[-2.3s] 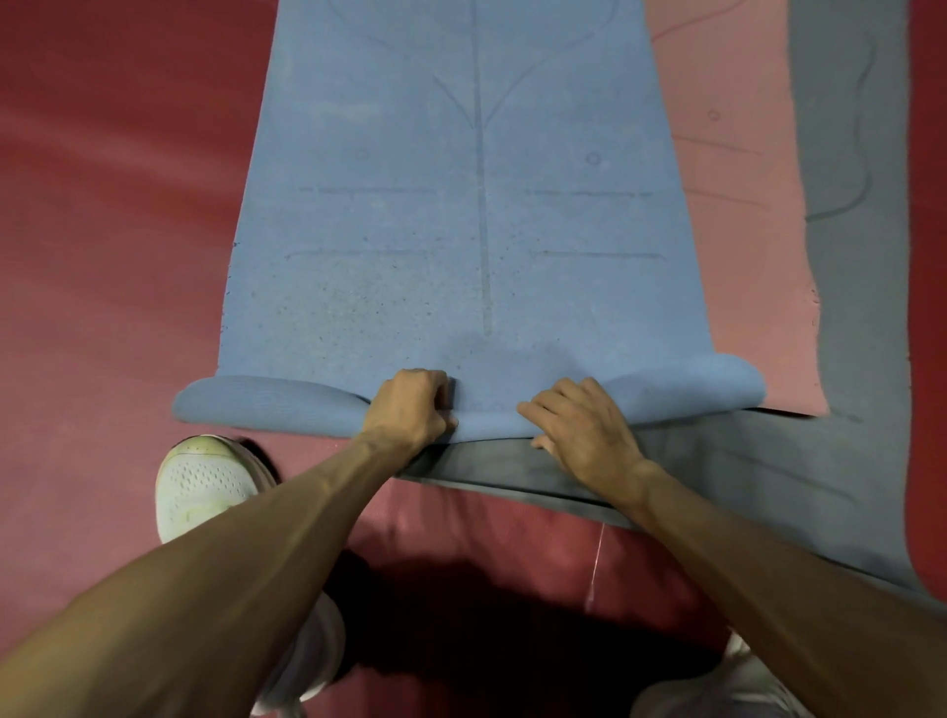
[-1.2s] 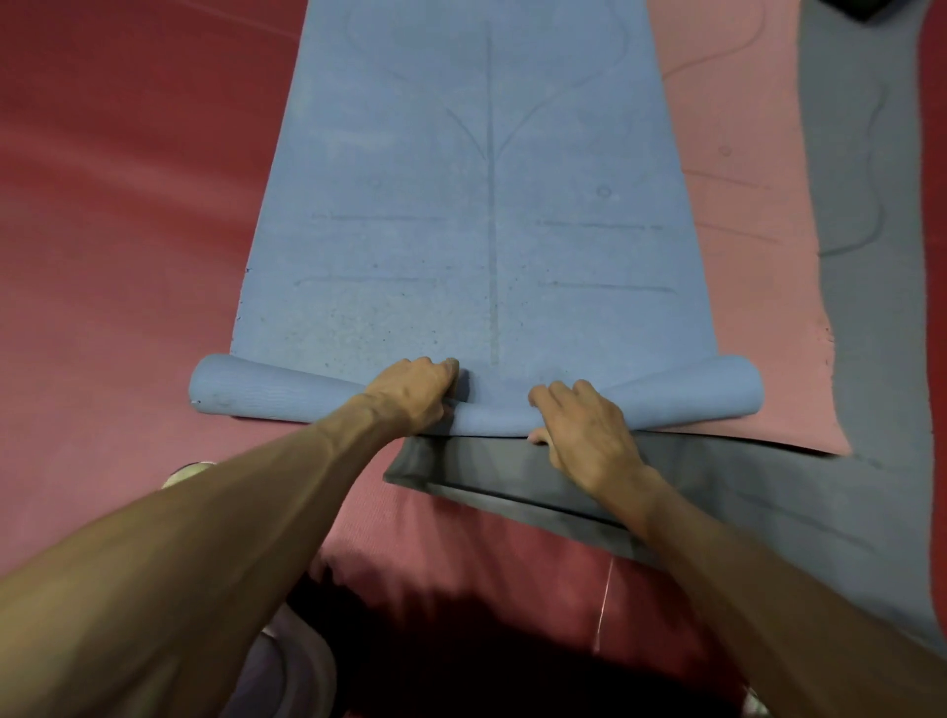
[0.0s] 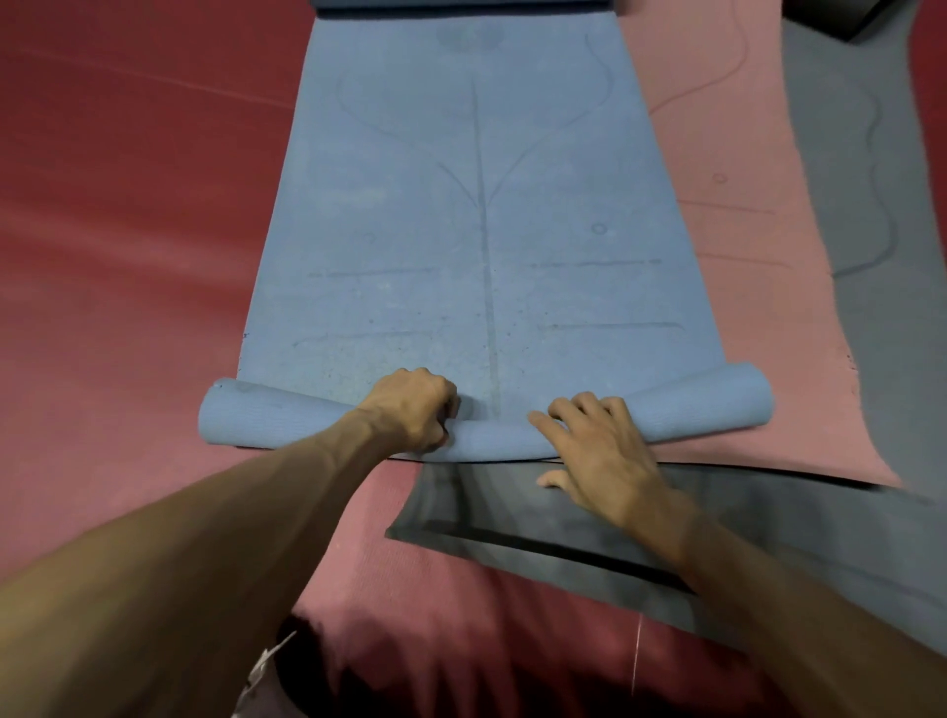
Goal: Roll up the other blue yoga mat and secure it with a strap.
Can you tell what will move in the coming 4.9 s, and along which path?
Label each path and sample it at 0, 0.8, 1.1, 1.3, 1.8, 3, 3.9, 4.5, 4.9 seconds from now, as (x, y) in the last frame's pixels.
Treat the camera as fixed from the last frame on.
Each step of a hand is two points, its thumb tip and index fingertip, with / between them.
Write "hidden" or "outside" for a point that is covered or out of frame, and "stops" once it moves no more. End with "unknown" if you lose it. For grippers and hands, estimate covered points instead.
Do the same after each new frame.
blue yoga mat: (481, 237) (478, 222) (479, 218) (479, 218) (477, 212) (476, 194) (481, 292) stops
left hand: (439, 432)/(450, 413) (440, 431)/(438, 401) (438, 414)/(445, 389) (437, 395)/(440, 382) (455, 421)/(443, 370) (452, 386)/(446, 339) (448, 516)/(453, 472) (443, 482)/(441, 454) (468, 510)/(463, 447)
right hand: (546, 499)/(548, 439) (538, 414)/(526, 393) (536, 399)/(527, 392) (525, 422)/(519, 387) (532, 387)/(520, 378) (507, 389)/(523, 347) (511, 531)/(522, 480) (550, 523)/(509, 475) (530, 484)/(520, 442)

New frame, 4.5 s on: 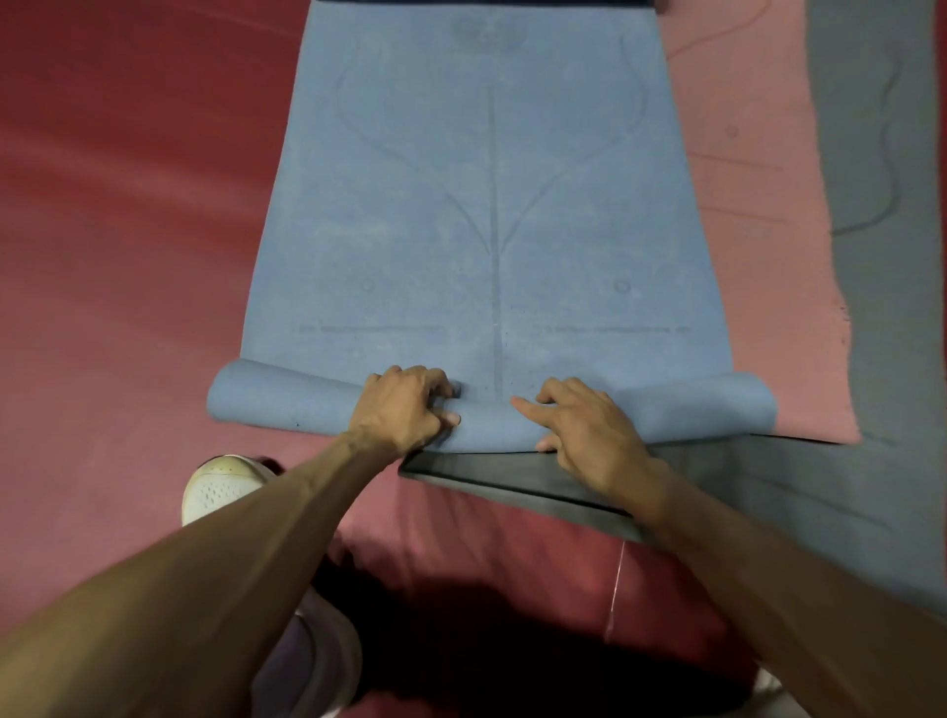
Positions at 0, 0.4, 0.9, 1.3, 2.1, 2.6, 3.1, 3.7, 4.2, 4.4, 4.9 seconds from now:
blue yoga mat: (493, 229) (498, 229) (495, 218) (493, 198) (497, 167) (493, 160) (491, 136) (492, 156) (495, 222) (494, 215) (493, 210)
left hand: (454, 411)/(452, 387) (477, 436)/(473, 381) (469, 392)/(466, 360) (469, 368)/(455, 356) (462, 336)/(454, 311) (456, 296)/(438, 298) (475, 306)/(449, 277) (466, 350)/(457, 309) (465, 424)/(458, 385) (460, 405)/(457, 375) (453, 370)/(433, 351)
right hand: (551, 451)/(515, 407) (534, 416)/(526, 379) (543, 443)/(534, 389) (533, 383)/(523, 360) (551, 334)/(542, 333) (499, 353)/(534, 312) (498, 342)/(512, 266) (500, 368)/(524, 322) (502, 451)/(521, 396) (500, 437)/(512, 374) (516, 409)/(516, 371)

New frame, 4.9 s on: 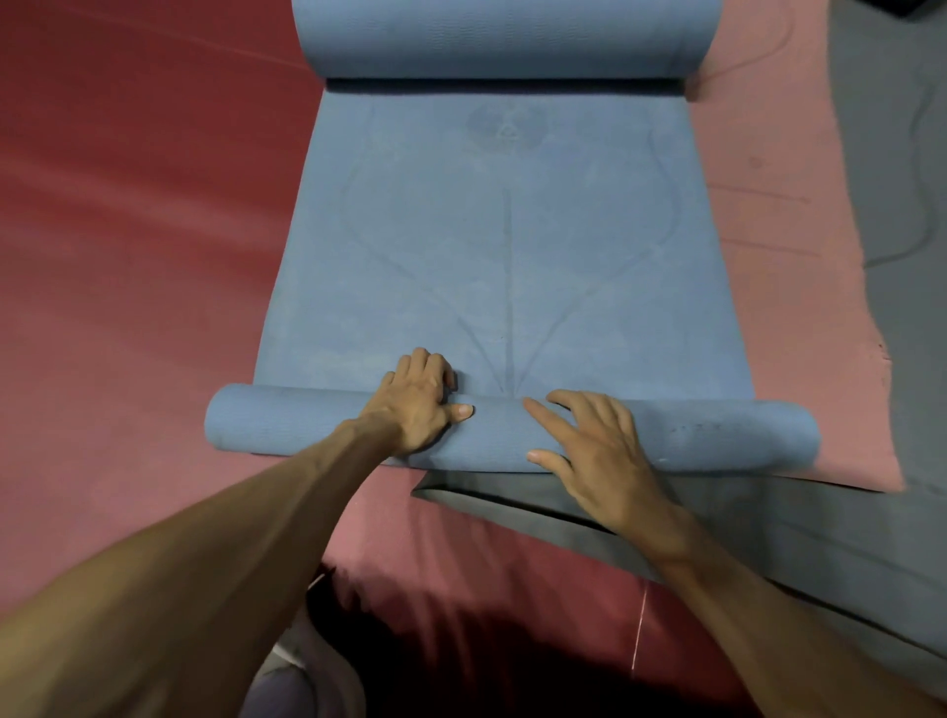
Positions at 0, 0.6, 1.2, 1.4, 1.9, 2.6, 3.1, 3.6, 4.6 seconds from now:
blue yoga mat: (507, 244) (504, 223) (507, 205) (507, 200) (510, 188) (512, 256) (510, 270) (507, 254) (512, 231)
left hand: (465, 405)/(446, 385) (464, 407)/(432, 386) (478, 343)/(457, 323) (471, 328)/(459, 306) (462, 307)/(458, 305) (470, 431)/(453, 378) (480, 424)/(455, 408) (476, 370)/(463, 342) (462, 328)/(454, 321)
right hand: (530, 449)/(530, 407) (533, 359)/(527, 376) (537, 362)/(546, 347) (536, 376)/(551, 338) (525, 379)/(539, 306) (544, 468)/(545, 403) (541, 478)/(544, 399) (554, 410)/(567, 378) (552, 342)/(566, 340)

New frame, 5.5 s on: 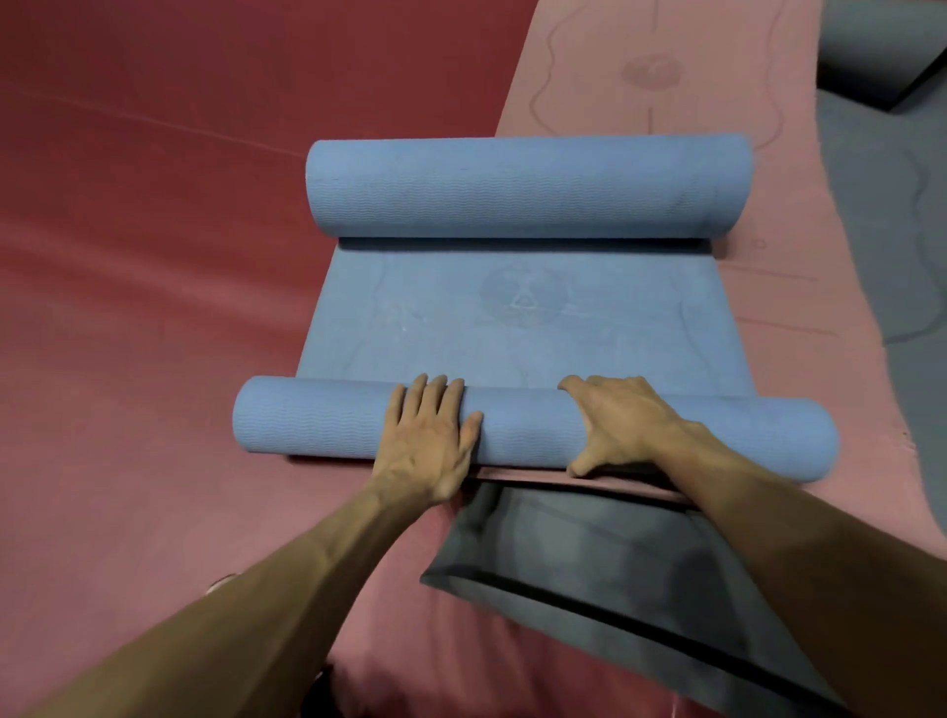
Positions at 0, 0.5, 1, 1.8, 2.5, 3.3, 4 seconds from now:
blue yoga mat: (528, 308) (543, 422) (537, 407) (553, 374) (557, 357) (552, 365) (562, 468)
left hand: (479, 415)/(456, 386) (489, 571)/(460, 494) (491, 515)/(475, 469) (487, 465)/(481, 420) (500, 387)/(493, 386) (511, 421)/(497, 391) (505, 531)/(503, 475)
right hand: (568, 470)/(562, 395) (577, 627)/(566, 530) (561, 564)/(585, 499) (576, 435)/(591, 446) (578, 423)/(594, 408) (582, 495)/(578, 402) (580, 611)/(585, 492)

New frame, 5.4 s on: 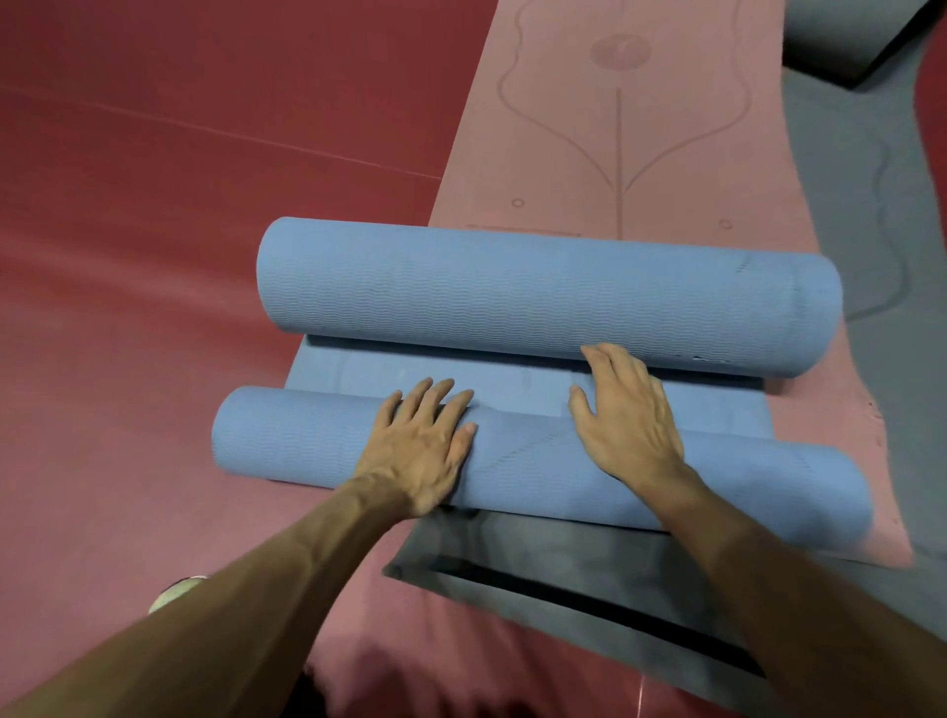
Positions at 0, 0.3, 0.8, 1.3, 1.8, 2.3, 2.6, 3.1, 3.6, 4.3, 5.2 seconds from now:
blue yoga mat: (542, 378) (541, 373) (536, 351) (538, 383) (547, 489) (547, 446) (554, 426) (565, 411) (559, 378) (559, 384) (558, 450)
left hand: (468, 427)/(468, 383) (472, 383)/(473, 352) (480, 360)/(474, 329) (479, 428)/(470, 394) (482, 539)/(475, 484) (490, 462)/(480, 416) (485, 418)/(479, 388) (491, 439)/(480, 409) (486, 370)/(490, 331) (483, 380)/(476, 372) (503, 469)/(485, 433)
right hand: (580, 388)/(588, 348) (588, 379)/(588, 372) (551, 495)/(560, 371) (562, 528)/(565, 419) (562, 642)/(566, 497) (578, 492)/(593, 478) (579, 447)/(608, 395) (586, 426)/(615, 360) (596, 410)/(595, 405) (561, 502)/(576, 396) (577, 478)/(593, 444)

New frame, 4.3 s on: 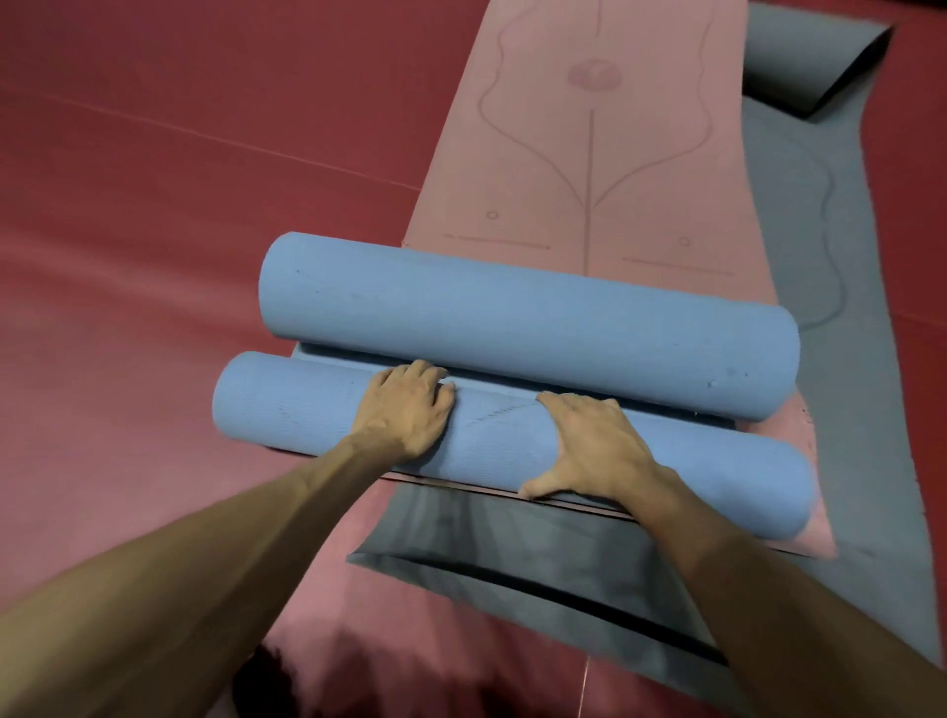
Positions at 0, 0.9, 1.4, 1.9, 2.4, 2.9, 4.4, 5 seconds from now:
blue yoga mat: (519, 385) (515, 445) (526, 408) (525, 392) (532, 421) (531, 430) (542, 443) (536, 490)
left hand: (449, 380)/(444, 373) (461, 461)/(450, 430) (465, 387)/(457, 374) (466, 355)/(459, 346) (460, 428)/(457, 399) (464, 433)/(456, 408) (476, 441)/(464, 418) (476, 500)/(453, 477)
right hand: (516, 493)/(535, 397) (529, 470)/(548, 441) (561, 416)/(566, 425) (533, 528)/(549, 400) (542, 522)/(547, 425) (534, 449)/(553, 419) (567, 548)/(559, 443) (536, 516)/(555, 472)

